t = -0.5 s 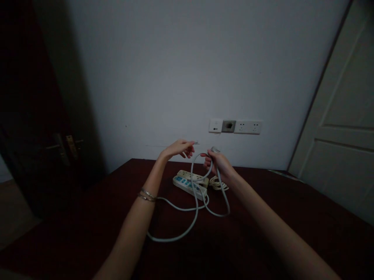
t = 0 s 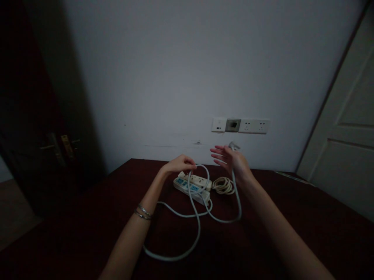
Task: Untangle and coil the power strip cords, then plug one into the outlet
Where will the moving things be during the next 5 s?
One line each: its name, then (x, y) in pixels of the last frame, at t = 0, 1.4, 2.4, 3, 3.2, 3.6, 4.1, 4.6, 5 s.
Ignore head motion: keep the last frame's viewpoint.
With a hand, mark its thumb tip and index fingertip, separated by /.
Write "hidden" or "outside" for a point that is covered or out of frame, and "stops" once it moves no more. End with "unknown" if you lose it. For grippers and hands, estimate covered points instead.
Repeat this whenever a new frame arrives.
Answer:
grey-white power strip cord with plug: (193, 201) (207, 206) (178, 185) (172, 188) (173, 191) (177, 192) (182, 194) (181, 192) (179, 188)
left hand: (197, 169)/(195, 172) (234, 204)/(231, 208) (197, 140)/(202, 147) (180, 136)/(184, 144) (194, 150)/(198, 155) (201, 176)/(205, 177) (213, 173)/(213, 170) (207, 168)/(204, 178) (198, 159)/(198, 168)
right hand: (223, 146)/(217, 147) (248, 141)/(237, 139) (214, 152)/(218, 154) (209, 155)/(207, 161) (223, 147)/(222, 150) (250, 146)/(247, 144) (211, 163)/(217, 180) (205, 172)/(206, 182) (217, 174)/(212, 181)

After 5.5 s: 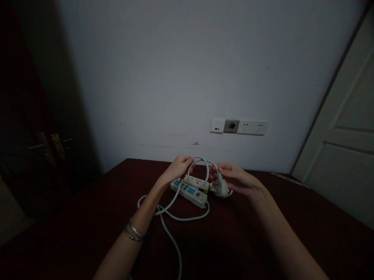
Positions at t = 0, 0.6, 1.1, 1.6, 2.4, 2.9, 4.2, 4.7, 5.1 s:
grey-white power strip cord with plug: (178, 193) (180, 192) (188, 194) (188, 196) (197, 217) (205, 233) (216, 223) (205, 219) (203, 216)
left hand: (195, 159)/(193, 168) (197, 159)/(195, 169) (206, 167)/(203, 170) (207, 175)/(208, 175) (217, 190)/(215, 199) (229, 193)/(226, 201) (224, 194)/(228, 181) (227, 186)/(224, 180) (220, 186)/(219, 178)
right hand: (218, 172)/(214, 173) (210, 167)/(211, 165) (213, 167)/(214, 166) (219, 165)/(212, 160) (222, 164)/(226, 158) (224, 156)/(228, 153) (230, 148)/(229, 145) (212, 157)/(212, 154) (210, 156)/(212, 152)

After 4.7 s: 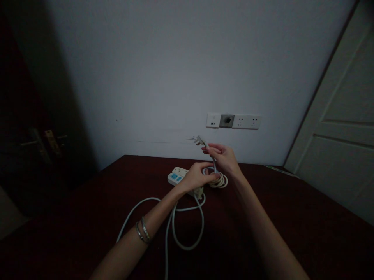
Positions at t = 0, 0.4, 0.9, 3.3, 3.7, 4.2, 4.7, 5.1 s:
grey-white power strip cord with plug: (199, 206) (197, 204) (202, 208) (198, 177) (192, 177) (189, 175) (193, 176) (191, 180)
left hand: (220, 175)/(218, 170) (214, 176)/(214, 169) (219, 173)/(216, 179) (190, 167)/(192, 168) (186, 165)/(189, 164) (176, 159)/(184, 147) (186, 157)/(187, 145) (187, 155)/(185, 148)
right hand: (206, 149)/(207, 146) (204, 147)/(206, 144) (220, 141)/(223, 139) unknown

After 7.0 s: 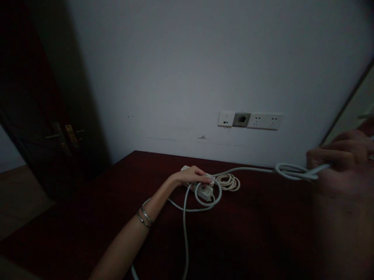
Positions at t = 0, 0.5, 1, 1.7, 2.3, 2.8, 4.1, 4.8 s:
grey-white power strip cord with plug: (205, 187) (193, 179) (185, 189) (193, 194) (195, 194) (191, 192) (194, 201) (194, 201)
left hand: (212, 180)/(206, 186) (200, 165)/(195, 168) (201, 157)/(201, 161) (212, 159)/(214, 153) (205, 156)/(207, 157) (196, 150)/(195, 157) (195, 156)/(197, 159) (201, 164)/(203, 168)
right hand: outside/(312, 133) (235, 177)/(230, 173) (211, 172)/(211, 174) (221, 157)/(223, 149) (218, 159)/(220, 153) (219, 160)/(216, 169) (201, 168)/(198, 167) (220, 164)/(222, 162)

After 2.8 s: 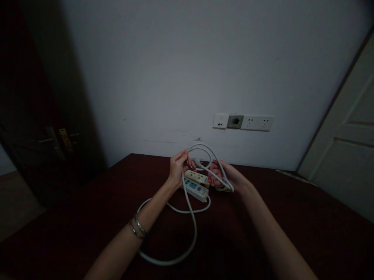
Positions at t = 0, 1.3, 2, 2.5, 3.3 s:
grey-white power strip cord with plug: (186, 193) (189, 202) (190, 203) (195, 203) (198, 201)
left hand: (190, 152)/(190, 159) (191, 158)/(192, 161) (196, 166)/(198, 169) (199, 167)/(200, 172) (205, 172)/(205, 175)
right hand: (213, 161)/(210, 170) (197, 170)/(194, 169) (215, 165)/(216, 163) (217, 160)/(219, 164) (225, 164)/(226, 166)

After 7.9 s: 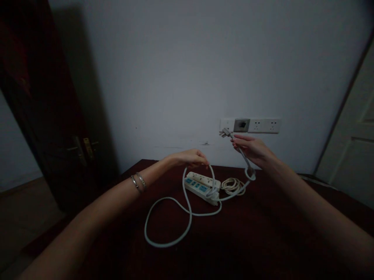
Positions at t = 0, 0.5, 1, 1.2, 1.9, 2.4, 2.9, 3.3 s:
grey-white power strip cord with plug: (213, 183) (203, 174) (198, 185) (202, 187) (223, 181) (215, 182) (222, 181) (221, 183)
left hand: (209, 166)/(206, 170) (199, 150)/(199, 155) (212, 168)/(220, 162) (220, 174)/(229, 167) (200, 181)/(193, 184) (163, 201)/(159, 202) (216, 167)/(223, 169) (224, 165)/(218, 162)
right hand: (234, 142)/(235, 137) (237, 155)/(237, 152) (230, 152)/(231, 152) (227, 155)/(228, 154) (251, 145)/(256, 145) (242, 148)/(248, 147) (233, 156)/(235, 155) (225, 163)/(226, 162)

